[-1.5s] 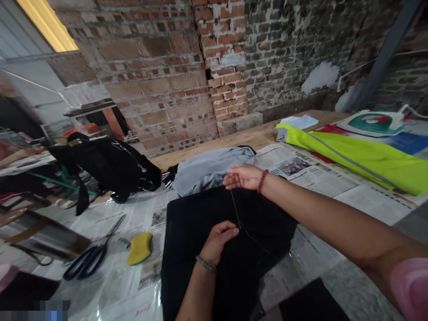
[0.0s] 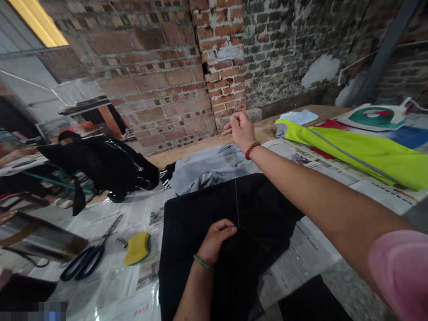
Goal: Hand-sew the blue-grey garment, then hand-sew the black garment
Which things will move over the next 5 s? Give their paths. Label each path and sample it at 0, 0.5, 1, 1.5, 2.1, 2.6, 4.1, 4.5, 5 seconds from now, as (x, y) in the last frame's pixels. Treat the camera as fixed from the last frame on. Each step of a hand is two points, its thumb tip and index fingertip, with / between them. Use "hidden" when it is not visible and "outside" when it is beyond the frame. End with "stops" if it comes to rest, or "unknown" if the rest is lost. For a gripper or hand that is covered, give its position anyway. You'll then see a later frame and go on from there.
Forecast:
sewing needle with thread: (233, 115) (224, 182) (246, 233) (241, 237) (242, 238) (238, 234) (233, 221) (228, 212) (224, 189)
left hand: (237, 229)/(233, 231) (236, 229)/(233, 229) (234, 236)/(231, 236) (234, 235)/(231, 236) (233, 233)/(230, 233) (236, 236)/(235, 236) (230, 227)/(235, 228) (227, 225)/(227, 225) (228, 224)/(227, 225)
right hand: (231, 116)/(230, 120) (224, 179)/(225, 184) (255, 238)/(249, 241) (250, 242)/(245, 249) (251, 245)/(246, 251) (245, 238)/(242, 246) (234, 218)/(233, 220) (225, 203)/(228, 208) (223, 190)/(223, 190)

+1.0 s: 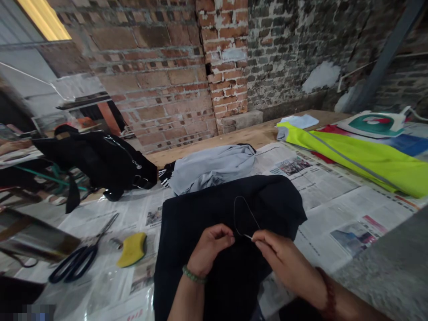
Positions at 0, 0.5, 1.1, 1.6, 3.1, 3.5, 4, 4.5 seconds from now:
sewing needle with thread: (248, 236) (243, 240) (243, 241) (239, 237) (235, 224) (230, 214) (227, 190) (221, 148)
left hand: (236, 239)/(233, 240) (236, 238)/(233, 240) (234, 236)/(231, 236) (237, 239)/(236, 239) (232, 230)/(236, 231) (229, 227)/(228, 228) stops
right hand: (258, 242)/(251, 245) (252, 247)/(246, 253) (253, 250)/(248, 256) (246, 242)/(244, 251) (236, 221)/(235, 223) (227, 205)/(230, 210) (225, 192)/(226, 191) (219, 154)/(219, 153)

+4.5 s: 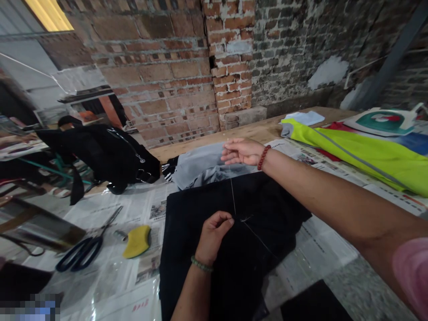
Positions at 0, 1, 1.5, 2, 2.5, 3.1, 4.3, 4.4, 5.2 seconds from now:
black garment: (225, 229) (224, 230) (228, 229) (234, 237) (235, 231) (236, 232) (239, 233) (240, 233) (235, 236)
sewing needle with thread: (227, 141) (221, 152) (252, 203) (256, 204) (268, 198) (269, 199) (260, 216) (259, 218) (265, 196)
left hand: (235, 221)/(231, 221) (235, 222)/(232, 223) (250, 248)/(248, 230) (195, 277)/(189, 288) (185, 234)/(184, 227) (256, 233)/(247, 221) (262, 246)/(267, 246) (267, 249)/(273, 250) (252, 241)/(241, 268)
right hand: (225, 147)/(225, 147) (223, 156)/(218, 158) (257, 203)/(250, 204) (261, 205)/(254, 203) (274, 201)/(266, 196) (276, 204)/(269, 199) (268, 218)/(262, 211) (266, 215)/(260, 210) (269, 199)/(263, 195)

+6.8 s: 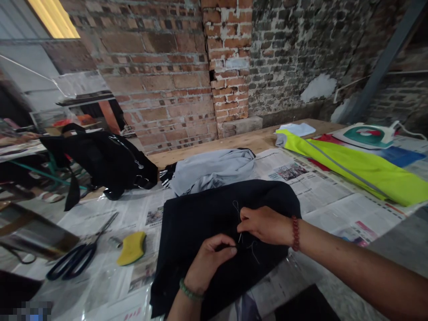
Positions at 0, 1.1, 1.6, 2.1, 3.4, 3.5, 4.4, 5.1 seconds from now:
sewing needle with thread: (240, 237) (239, 240) (238, 238) (237, 227) (233, 168) (235, 160) (240, 188) (240, 252)
left hand: (238, 251)/(236, 251) (240, 246)/(236, 248) (241, 243)/(237, 244) (237, 242)/(234, 240) (236, 242)/(234, 227) (235, 242)/(233, 225) (235, 254)/(232, 226) (235, 252)/(229, 222)
right hand: (247, 228)/(240, 233) (249, 235)/(240, 244) (245, 239)/(235, 240) (248, 232)/(235, 227) (236, 171)/(233, 168) (236, 162)/(235, 159) (246, 186)/(242, 188) (248, 260)/(245, 269)

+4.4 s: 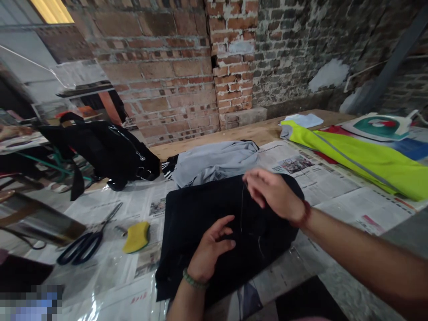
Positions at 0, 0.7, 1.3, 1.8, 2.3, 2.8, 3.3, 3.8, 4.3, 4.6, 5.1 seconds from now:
sewing needle with thread: (243, 179) (242, 243) (243, 240) (237, 236) (242, 232) (238, 228) (235, 218) (235, 166) (236, 133) (239, 121) (235, 214)
left hand: (236, 245)/(234, 218) (237, 243)/(231, 213) (239, 243)/(235, 213) (230, 242)/(228, 217) (231, 241)/(231, 219) (233, 237)/(232, 223) (230, 238)/(228, 237) (226, 234)/(222, 238) (225, 234)/(222, 237) (225, 235)/(223, 236) (232, 236)/(231, 243)
right hand: (250, 178)/(245, 180) (250, 251)/(247, 260) (246, 242)/(247, 252) (245, 210)/(234, 198) (256, 227)/(245, 217) (239, 225)/(238, 229) (238, 199)/(240, 203) (235, 164)/(235, 161) (236, 136)/(235, 134) (239, 125)/(237, 124) (241, 215)/(235, 218)

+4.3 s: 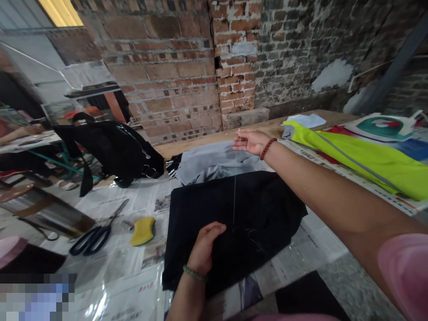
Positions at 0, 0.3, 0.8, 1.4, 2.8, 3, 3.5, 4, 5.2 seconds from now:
sewing needle with thread: (239, 132) (241, 121) (237, 209) (243, 211) (240, 231) (239, 232) (243, 232) (241, 232) (236, 231)
left hand: (227, 228)/(224, 231) (227, 229)/(225, 230) (234, 230)/(233, 236) (238, 239)/(236, 237) (240, 238)/(241, 241) (240, 237)/(240, 240) (241, 240)/(244, 243) (241, 237)/(242, 242) (236, 231)/(235, 238)
right hand: (238, 135)/(237, 133) (241, 124)/(240, 123) (243, 211)/(237, 214) (249, 213)/(241, 212) (249, 230)/(238, 235) (248, 230)/(238, 234) (244, 229)/(242, 229) (241, 227)/(239, 223) (242, 238)/(237, 242)

